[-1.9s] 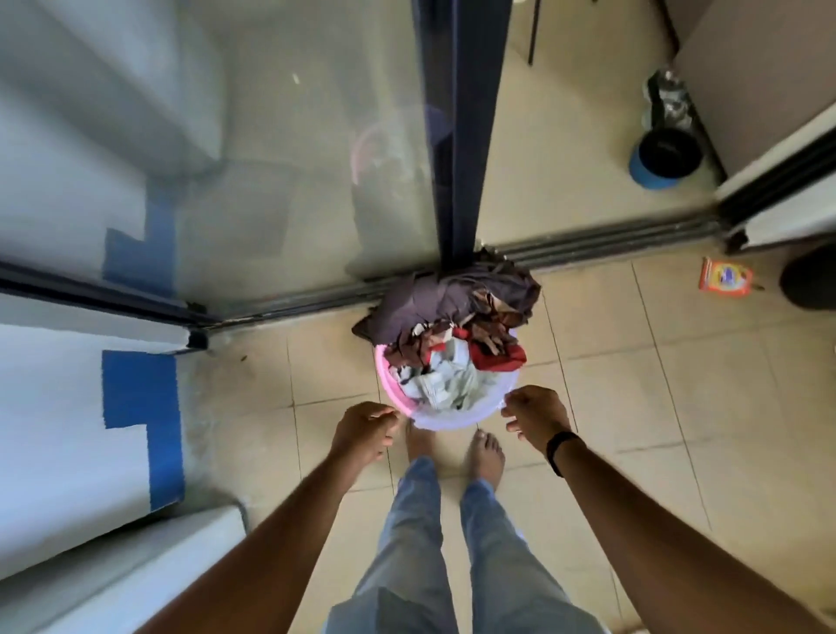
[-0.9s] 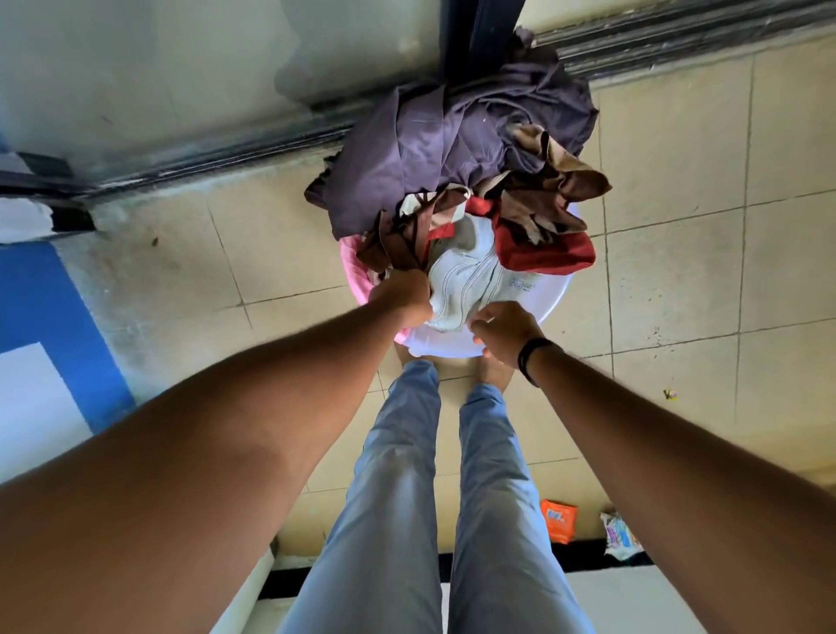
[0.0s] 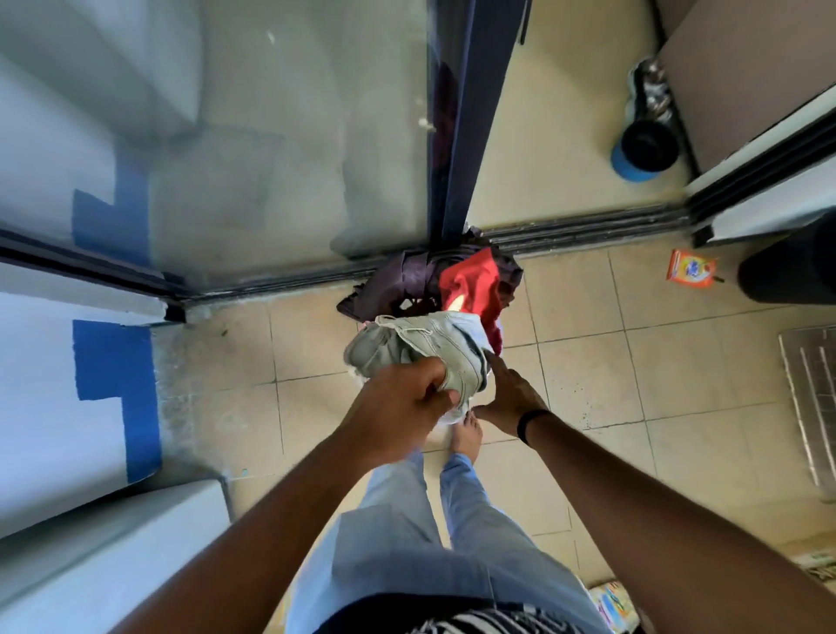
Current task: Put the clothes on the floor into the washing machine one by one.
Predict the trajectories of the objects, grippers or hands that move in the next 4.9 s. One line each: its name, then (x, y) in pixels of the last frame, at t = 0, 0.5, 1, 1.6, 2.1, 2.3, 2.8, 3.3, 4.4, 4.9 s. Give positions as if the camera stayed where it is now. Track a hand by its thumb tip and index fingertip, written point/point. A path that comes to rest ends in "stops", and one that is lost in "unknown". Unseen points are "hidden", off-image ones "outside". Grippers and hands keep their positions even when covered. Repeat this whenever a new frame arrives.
light grey jeans: (425, 350) (441, 431) (396, 472) (390, 298) (446, 343) (433, 351) (430, 292) (256, 284) hidden outside
left hand: (455, 393)/(423, 401) (443, 295)/(399, 333) unknown
right hand: (472, 411)/(483, 349) (486, 423)/(496, 348) (460, 394)/(460, 327) (476, 339)/(476, 338) (395, 82)/(401, 134) unknown

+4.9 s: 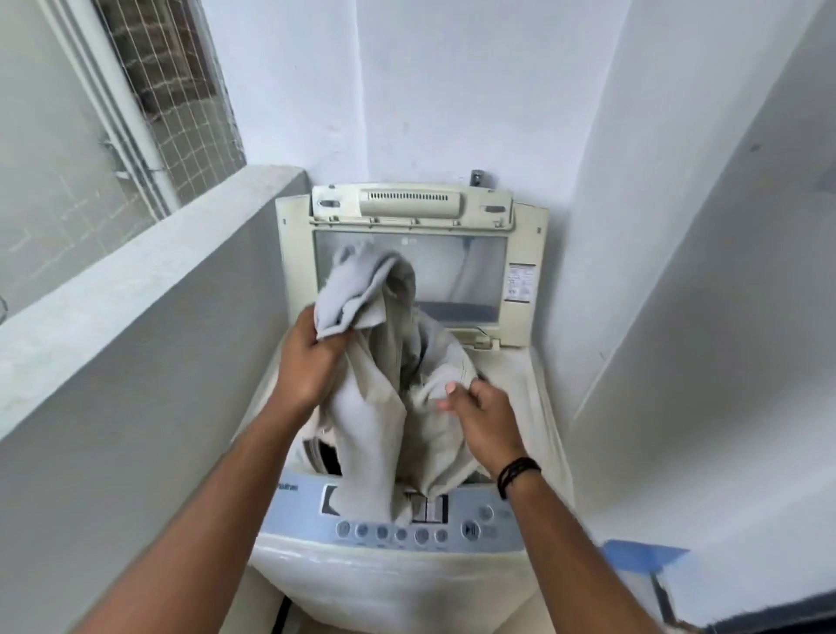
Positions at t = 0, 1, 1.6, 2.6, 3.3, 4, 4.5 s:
light grey jeans: (389, 379) (389, 444) (399, 442) (401, 429) stops
left hand: (348, 330)/(347, 306) (365, 404)/(377, 390) (377, 472)/(377, 462) (438, 429)/(442, 429) outside unknown
right hand: (448, 384)/(451, 409) (456, 424)/(446, 426) (410, 438)/(413, 437) (445, 421)/(443, 419) outside unknown

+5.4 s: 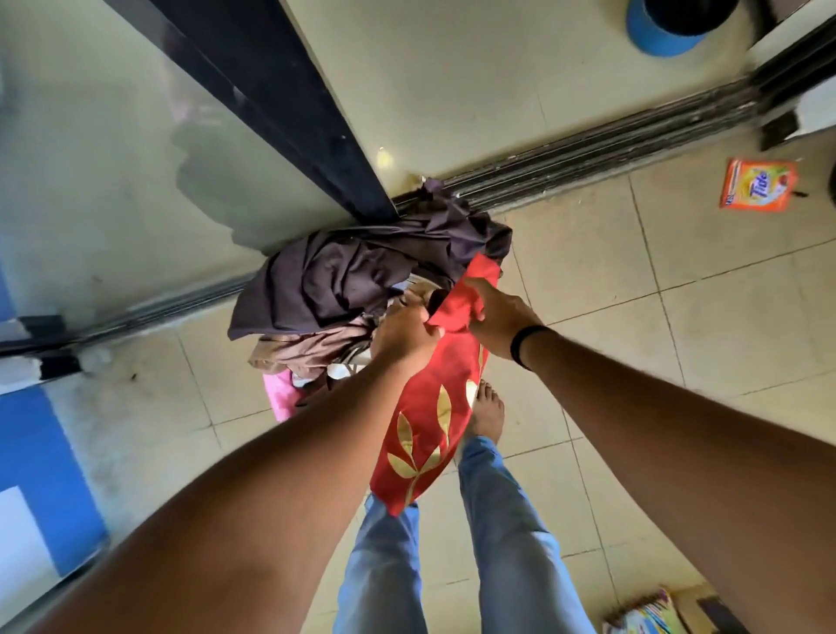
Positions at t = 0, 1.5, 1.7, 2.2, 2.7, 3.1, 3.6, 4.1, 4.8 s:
red cloth with gold leaves: (431, 399) outside outside hidden hidden outside hidden outside outside
left hand: (443, 330)/(426, 327) outside outside unknown

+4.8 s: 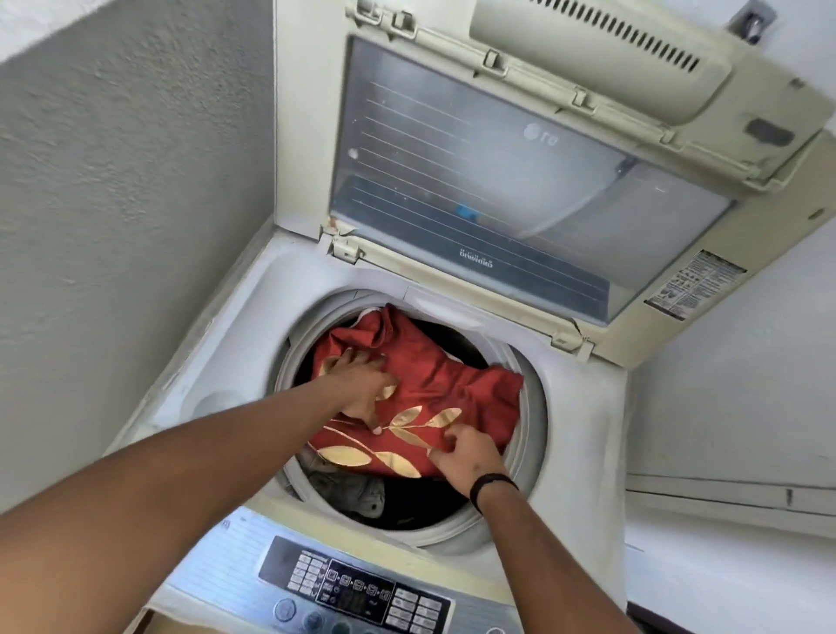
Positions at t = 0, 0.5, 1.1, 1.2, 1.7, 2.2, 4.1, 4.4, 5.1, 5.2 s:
red cloth with gold leaves: (415, 399) (411, 403) (396, 448) stops
left hand: (373, 439)/(395, 382) (388, 436)/(379, 389) outside outside outside outside unknown
right hand: (430, 454)/(439, 442) (412, 467)/(418, 451) outside outside outside outside unknown

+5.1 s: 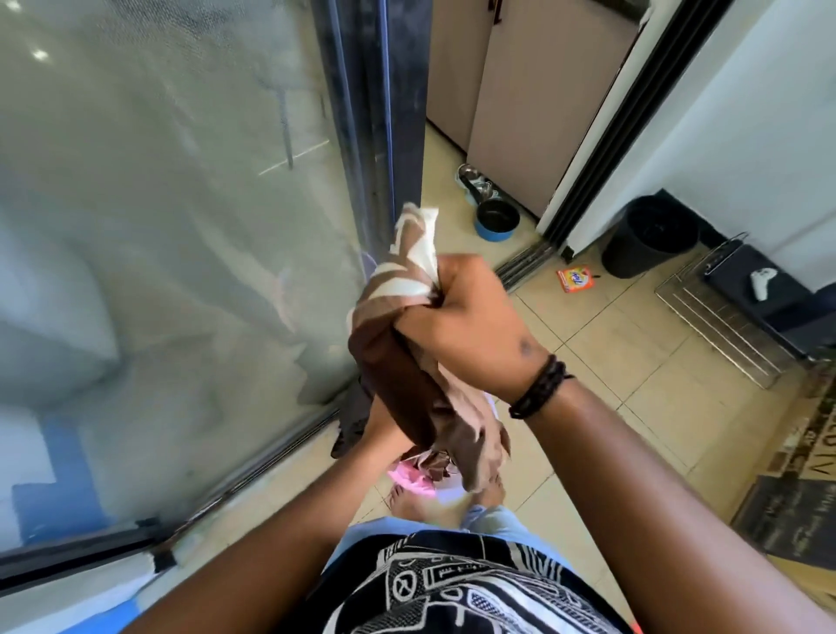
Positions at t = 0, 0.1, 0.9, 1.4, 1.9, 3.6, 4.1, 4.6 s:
brown and white leaf-patterned cloth: (425, 366) (416, 340) (463, 349) (424, 355) (409, 322) outside hidden hidden
left hand: (454, 419)/(424, 396) (453, 390)/(432, 389) (474, 283)/(485, 265) (415, 450)/(415, 409) (457, 344)/(442, 337) outside unknown
right hand: (392, 309)/(406, 326) (386, 287)/(380, 287) (477, 431)/(473, 438) (448, 324)/(441, 331) (472, 233)/(455, 231) unknown

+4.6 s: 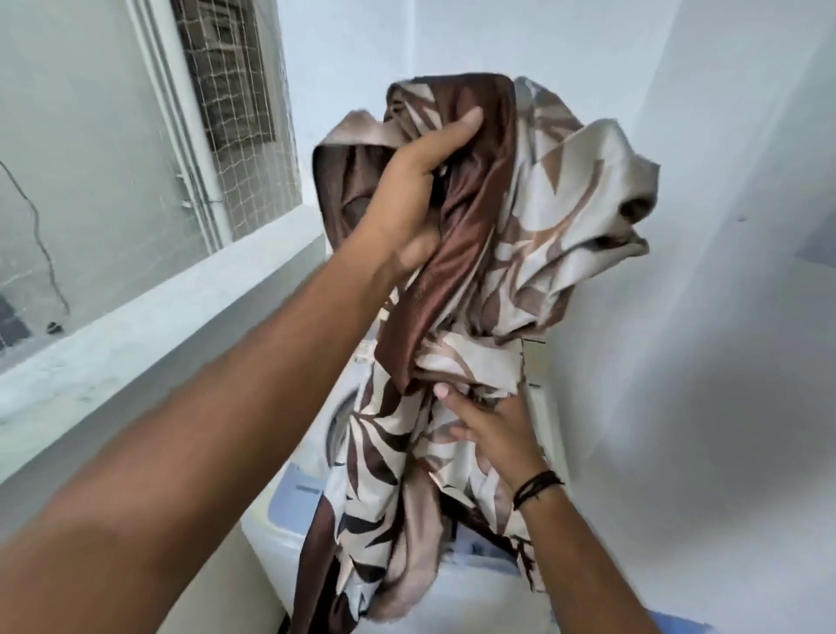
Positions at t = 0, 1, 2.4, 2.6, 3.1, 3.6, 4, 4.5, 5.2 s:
brown and white leaf-patterned cloth: (451, 301) (389, 464) (422, 421) (426, 433) (417, 441) (422, 470) (416, 480) (420, 462) (404, 451)
left hand: (482, 141)/(506, 147) (371, 494)/(344, 494) (398, 426)/(384, 401) (394, 434)/(366, 387) (409, 455)/(392, 438) (390, 486)/(402, 440) (394, 470)/(397, 439) (396, 472)/(392, 452) (454, 471)/(453, 447)
right hand: (439, 391)/(454, 360) (414, 451)/(414, 462) (425, 365)/(425, 348) (433, 462)/(437, 436) (413, 422)/(409, 402) (390, 494)/(401, 467) (404, 462)/(419, 452) (420, 471)/(425, 478) (494, 458)/(488, 465)

